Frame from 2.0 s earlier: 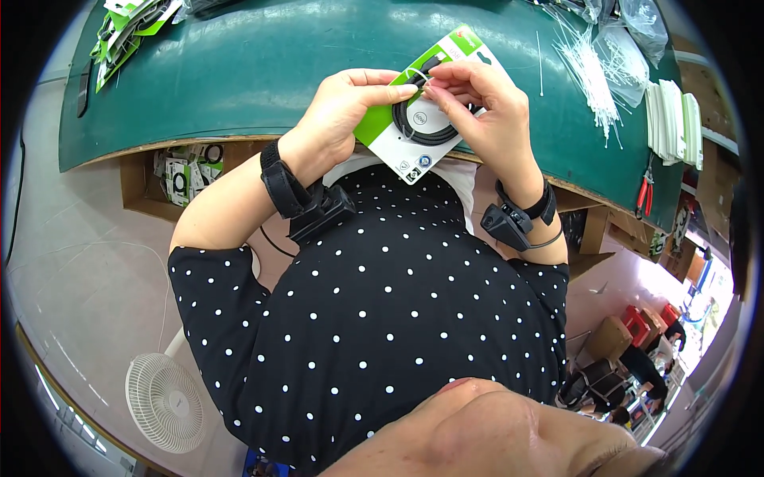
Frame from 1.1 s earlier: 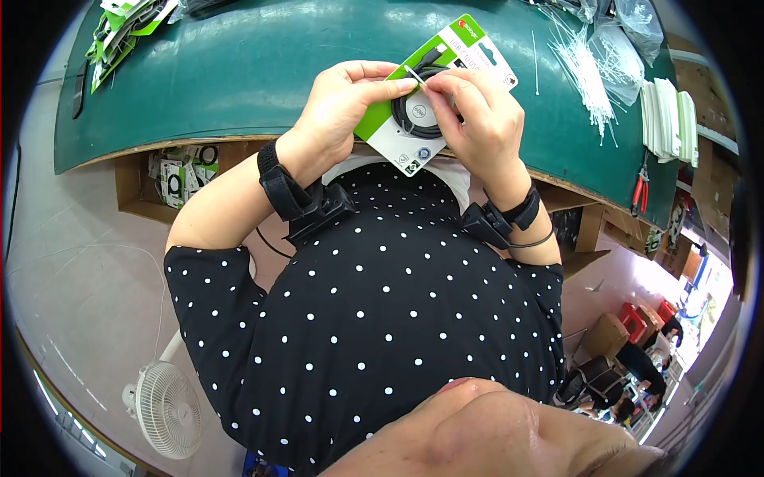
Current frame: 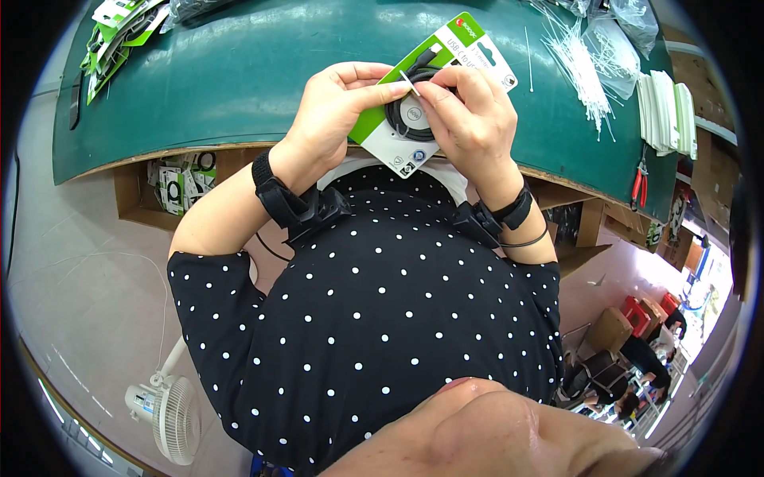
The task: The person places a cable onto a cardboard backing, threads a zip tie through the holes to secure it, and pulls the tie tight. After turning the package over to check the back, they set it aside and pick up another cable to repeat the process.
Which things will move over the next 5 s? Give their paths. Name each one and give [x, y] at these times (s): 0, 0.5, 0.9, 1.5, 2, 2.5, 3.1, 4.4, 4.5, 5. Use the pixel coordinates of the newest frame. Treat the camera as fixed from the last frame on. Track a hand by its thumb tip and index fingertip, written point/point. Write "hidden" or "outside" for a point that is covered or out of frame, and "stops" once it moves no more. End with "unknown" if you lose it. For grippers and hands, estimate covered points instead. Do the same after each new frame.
green and white backing card: [430, 97] [451, 86] [448, 84] [446, 82] [434, 69] [404, 45] [400, 73] [387, 61] [386, 66] [383, 87]
coiled black cable: [417, 106] [429, 102] [426, 100] [420, 95] [417, 79] [407, 52] [400, 91] [393, 76] [391, 78] [388, 90]
white zip tie: [409, 83] [392, 76] [389, 71] [395, 67] [390, 57] [371, 44] hidden hidden hidden hidden
left hand: [402, 87]/[399, 73] [391, 83]/[398, 66] [391, 78]/[394, 62] [383, 70]/[394, 56] [376, 58]/[388, 46] [370, 50]/[370, 35] [390, 79]/[392, 60] [380, 67]/[356, 30] [373, 71]/[341, 26] [367, 87]/[369, 69]
right hand: [431, 95]/[426, 84] [439, 94]/[442, 60] [428, 97]/[432, 63] [431, 87]/[432, 52] [437, 75]/[431, 56] [449, 35]/[457, 12] [416, 73]/[412, 55] [414, 64]/[425, 38] [412, 68]/[420, 44] [409, 71]/[406, 56]

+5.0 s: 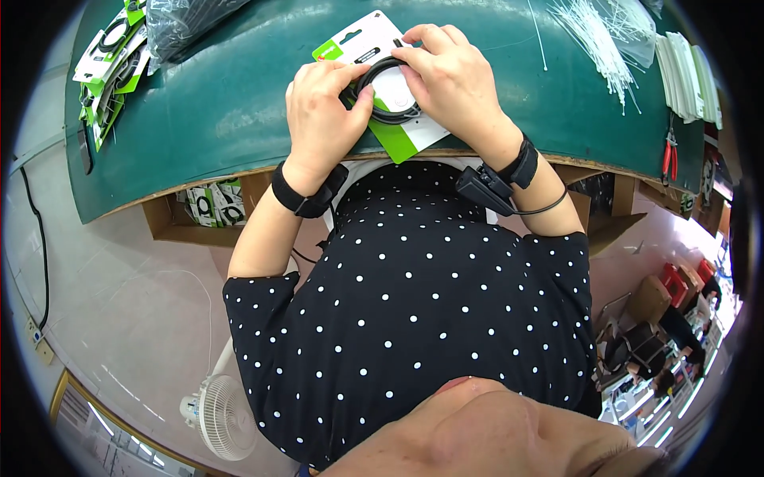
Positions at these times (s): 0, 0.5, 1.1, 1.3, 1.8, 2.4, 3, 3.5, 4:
green and white backing card: [384, 88] [388, 91] [387, 90] [387, 90] [389, 91] [397, 87] [402, 90] stops
coiled black cable: [390, 91] [399, 92] [394, 94] [397, 94] [397, 97] [410, 98] [415, 98] stops
left hand: [368, 90]/[365, 71] [375, 93]/[369, 75] [377, 90]/[367, 72] [395, 131]/[388, 105] [392, 130]/[385, 112] [398, 129]/[398, 114] [399, 126]/[397, 103] [392, 108]/[385, 86] [401, 124]/[390, 110]
right hand: [408, 66]/[402, 51] [412, 68]/[411, 52] [411, 100]/[401, 79] [417, 129]/[409, 108] [426, 129]/[422, 112] [410, 82]/[400, 66] [410, 73]/[396, 57] [410, 76]/[397, 63] [395, 78]/[387, 69]

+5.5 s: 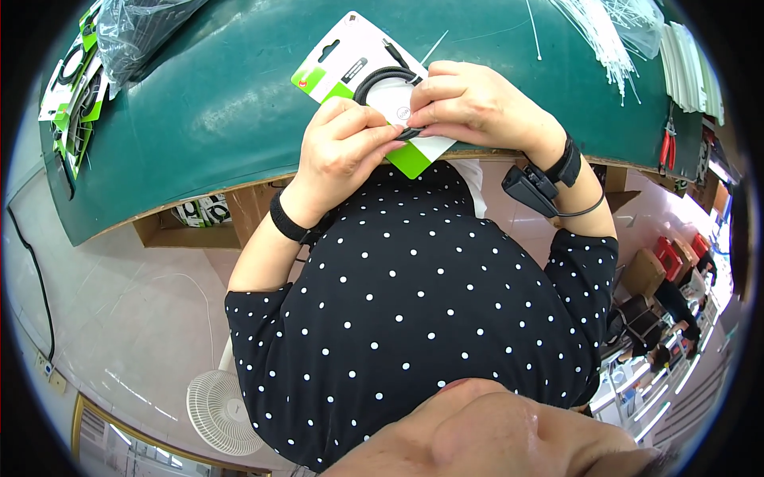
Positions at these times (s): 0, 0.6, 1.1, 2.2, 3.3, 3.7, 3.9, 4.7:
green and white backing card: [380, 95] [382, 95] [385, 101] [364, 50] [318, 161] [373, 274] [376, 275] [370, 64]
coiled black cable: [390, 101] [394, 103] [396, 109] [367, 81] hidden hidden hidden [370, 87]
white zip tie: hidden [367, 125] [369, 129] hidden [346, 74] [375, 201] [378, 201] [329, 96]
white zip tie: hidden hidden hidden hidden [477, 105] [423, 132] [424, 134] [393, 130]
left hand: [394, 145]/[400, 127] [374, 108]/[373, 88] [369, 110]/[363, 86] [370, 113]/[360, 85] [344, 167]/[345, 133] [380, 242]/[386, 215] [383, 241]/[389, 215] [345, 120]/[355, 84]
right hand: [432, 135]/[423, 120] [418, 92]/[411, 73] [420, 83]/[419, 51] [495, 8]/outside [482, 100]/[481, 90] [448, 117]/[440, 116] [450, 120]/[442, 119] [427, 134]/[415, 123]

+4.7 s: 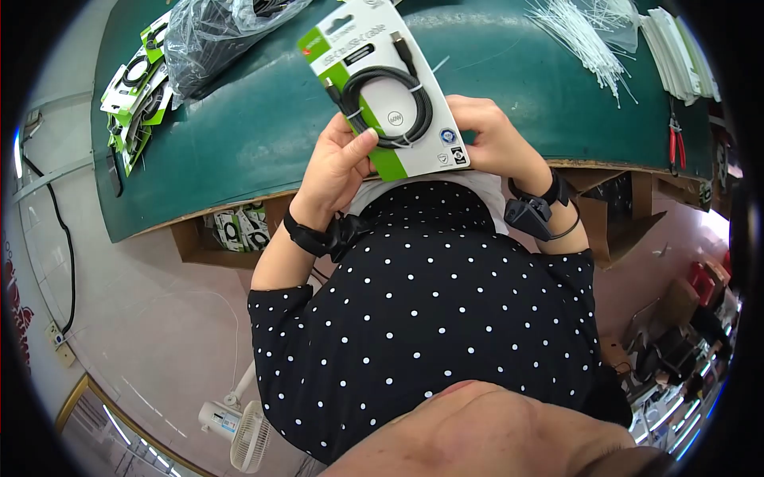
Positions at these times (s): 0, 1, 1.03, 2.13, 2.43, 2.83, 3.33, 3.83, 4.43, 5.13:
green and white backing card: [384, 89] [374, 66] [391, 75] [427, 146] [416, 129] [357, 93] [372, 100] stops
coiled black cable: [386, 107] [385, 95] [392, 96] hidden hidden [368, 99] [379, 102] [380, 98] stops
white zip tie: [355, 114] [347, 65] [347, 64] [373, 120] [360, 105] [341, 114] [350, 112] [351, 107] stops
white zip tie: [406, 142] [395, 111] [396, 117] hidden hidden [401, 128] [407, 121] [404, 121] stops
left hand: [367, 132]/[375, 107] [380, 127]/[368, 105] [382, 130]/[372, 108] [376, 155]/[381, 133] [373, 152]/[372, 127] [361, 119]/[365, 104] [368, 117]/[379, 109] [372, 114]/[379, 106] [371, 109]/[379, 106] [372, 106]/[380, 104]
right hand: [434, 144]/[422, 134] [423, 104]/[413, 100] [420, 108]/[410, 104] [418, 167]/[406, 134] [410, 167]/[403, 142] [422, 146]/[419, 142] [426, 135]/[421, 127] [410, 129]/[414, 120] stops

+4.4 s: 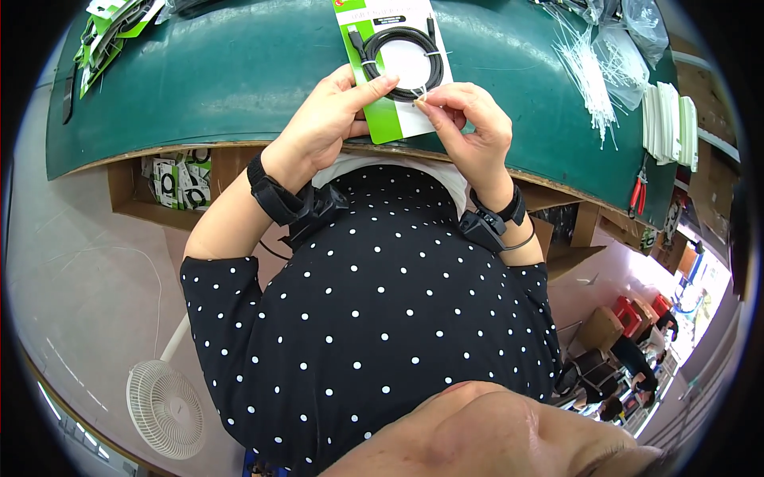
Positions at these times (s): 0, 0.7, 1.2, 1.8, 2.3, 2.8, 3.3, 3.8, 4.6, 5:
green and white backing card: [398, 63] [397, 62] [400, 61] [403, 56] [402, 54] [404, 50] [415, 54] [416, 56] [411, 54] [402, 42]
coiled black cable: [402, 64] [403, 61] [406, 61] [411, 57] [410, 57] [413, 55] [413, 56] [412, 57] [404, 53] [398, 47]
white zip tie: [421, 95] [420, 93] [425, 93] [431, 91] [425, 92] [422, 91] [408, 98] [416, 95] [409, 91] [409, 86]
left hand: [393, 75]/[393, 75] [395, 72]/[395, 74] [397, 73]/[398, 72] [406, 74]/[404, 69] [404, 73]/[402, 67] [406, 74]/[406, 62] [399, 71]/[405, 64] [393, 72]/[407, 66] [381, 66]/[403, 57] [376, 64]/[394, 50]
right hand: [423, 105]/[429, 99] [421, 104]/[428, 98] [424, 104]/[431, 98] [427, 105]/[436, 100] [430, 105]/[431, 99] [439, 94]/[448, 85] [432, 113]/[430, 77] [440, 115]/[438, 87] [436, 107]/[437, 88] [441, 125]/[436, 99]

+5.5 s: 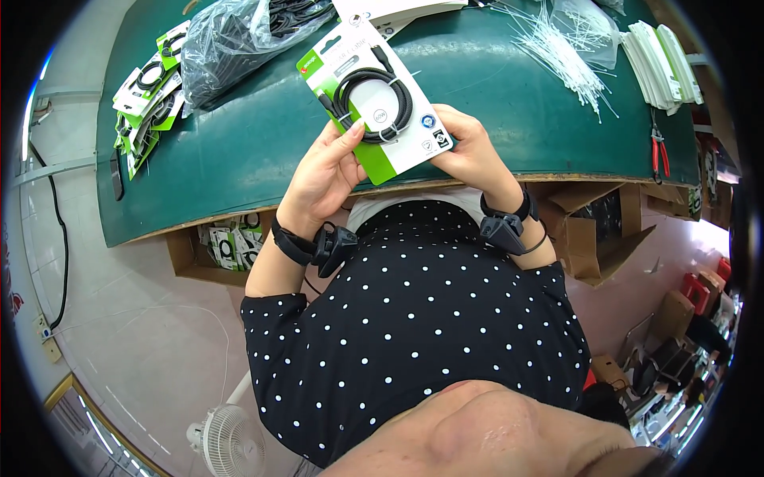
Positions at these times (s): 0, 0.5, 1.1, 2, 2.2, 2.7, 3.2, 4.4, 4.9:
green and white backing card: [374, 101] [378, 101] [350, 93] [361, 100] [366, 103] [376, 115] [378, 113] [375, 112] [372, 110]
white zip tie: [388, 135] [400, 131] [397, 120] [409, 132] [405, 136] stops
left hand: [355, 124]/[369, 106] [366, 119]/[375, 105] [361, 117]/[359, 103] [362, 119]/[365, 106] [364, 120]/[370, 110] [371, 127]/[382, 118] [372, 125]/[380, 114] stops
right hand: [421, 149]/[408, 127] [429, 153]/[417, 132] [406, 127]/[406, 119] [411, 140]/[410, 129] [409, 145]/[408, 138] [408, 142]/[409, 136] [412, 133]/[414, 125] [406, 145]/[407, 141] [407, 145]/[406, 141]

